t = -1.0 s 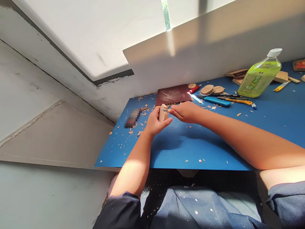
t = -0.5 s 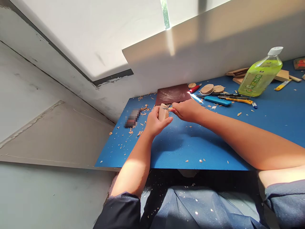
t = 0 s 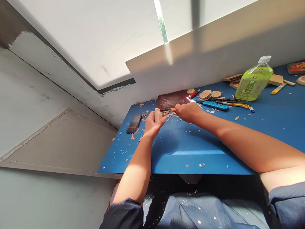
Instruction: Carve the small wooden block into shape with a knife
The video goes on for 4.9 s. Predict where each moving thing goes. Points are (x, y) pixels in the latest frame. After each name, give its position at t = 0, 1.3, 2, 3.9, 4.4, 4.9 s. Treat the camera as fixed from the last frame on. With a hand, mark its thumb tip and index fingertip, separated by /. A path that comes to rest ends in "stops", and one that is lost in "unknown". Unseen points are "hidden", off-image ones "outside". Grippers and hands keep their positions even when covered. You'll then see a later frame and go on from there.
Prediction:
small wooden block: (158, 115) (163, 117) (164, 117) hidden (161, 116) (163, 115)
small carving knife: (172, 109) (171, 113) (170, 113) (174, 106) (180, 103) (172, 105)
right hand: (172, 111)/(178, 111) (171, 114)/(176, 114) (170, 115)/(176, 114) (175, 108)/(174, 108) (178, 104)/(184, 107) (171, 110)/(172, 112)

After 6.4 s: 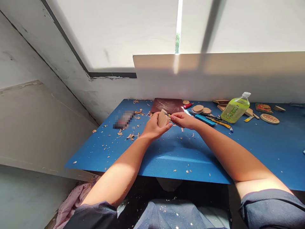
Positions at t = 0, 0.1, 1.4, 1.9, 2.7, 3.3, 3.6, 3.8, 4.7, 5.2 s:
left hand: (172, 125)/(164, 116) (172, 124)/(164, 116) (170, 125)/(164, 115) (169, 123)/(162, 114) (169, 121)/(162, 114) (169, 122)/(162, 116) (165, 121)/(160, 117) stops
right hand: (170, 117)/(175, 124) (170, 117)/(175, 123) (170, 117)/(177, 123) (168, 117)/(171, 124) stops

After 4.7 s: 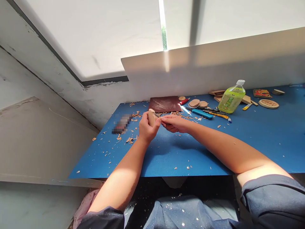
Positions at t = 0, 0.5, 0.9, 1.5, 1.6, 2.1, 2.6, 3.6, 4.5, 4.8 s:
small wooden block: (152, 117) (154, 118) (154, 118) (154, 119) (154, 118) (152, 116) (154, 118) (159, 121) stops
small carving knife: (159, 118) (160, 116) (160, 117) (161, 117) (161, 117) (160, 114) (163, 113) (164, 118) stops
left hand: (160, 120)/(154, 116) (161, 121)/(156, 116) (161, 120)/(156, 116) (162, 120)/(155, 116) (162, 120)/(155, 116) (159, 118)/(155, 116) (164, 122)/(157, 116) (166, 125)/(161, 118) (167, 125)/(162, 120) (165, 123)/(160, 119)

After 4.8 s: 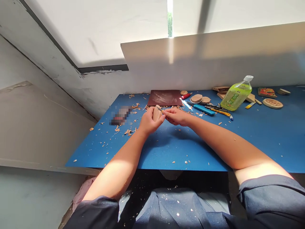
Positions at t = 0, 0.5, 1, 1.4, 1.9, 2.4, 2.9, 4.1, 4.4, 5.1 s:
left hand: (165, 117)/(159, 113) (163, 114)/(158, 111) (163, 114)/(158, 111) (164, 114)/(157, 109) (167, 117)/(160, 110) (166, 117)/(159, 110) (166, 117)/(160, 110) (164, 114)/(156, 107) (162, 112)/(154, 106) (161, 111)/(152, 106)

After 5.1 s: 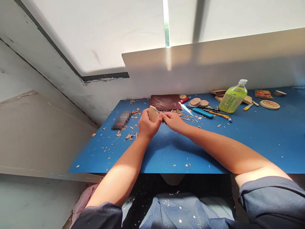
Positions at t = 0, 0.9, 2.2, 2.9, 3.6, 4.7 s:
small wooden block: (153, 114) (160, 118) (151, 112) (157, 118) stops
small carving knife: (160, 113) (166, 114) (168, 107) (165, 111) (165, 116) (166, 115)
left hand: (161, 115)/(152, 110) (168, 122)/(163, 116) (155, 113)/(154, 113) (166, 125)/(160, 115) (166, 126)/(162, 119) (163, 123)/(159, 119)
right hand: (159, 115)/(164, 122) (166, 115)/(170, 117) (170, 109)/(173, 111) (164, 115)/(167, 117) (166, 117)/(170, 116) (168, 115)/(173, 115)

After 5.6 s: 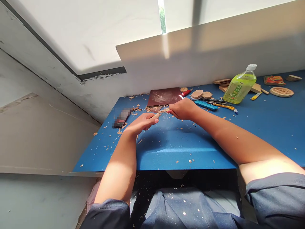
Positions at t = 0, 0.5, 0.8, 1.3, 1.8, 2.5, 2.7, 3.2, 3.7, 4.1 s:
small wooden block: (155, 116) (157, 118) (156, 119) (160, 129) (156, 119) (154, 111) (156, 111) (157, 113) (147, 105) (153, 110)
small carving knife: (166, 111) (169, 110) (167, 115) (170, 104) (165, 116) (162, 109) (161, 110) (164, 110) (176, 99) (162, 106)
left hand: (160, 120)/(158, 123) (157, 123)/(161, 124) (156, 124)/(161, 125) (157, 135)/(163, 133) (155, 124)/(161, 124) (162, 114)/(158, 110) (164, 115)/(160, 111) (164, 116)/(160, 117) (154, 109)/(152, 111) (161, 113)/(157, 110)
right hand: (168, 112)/(173, 110) (171, 109)/(176, 109) (168, 116)/(173, 114) (172, 105)/(178, 106) (166, 116)/(171, 115) (163, 110)/(168, 112) (163, 110)/(168, 112) (165, 109)/(171, 109) (176, 101)/(181, 103) (163, 108)/(166, 112)

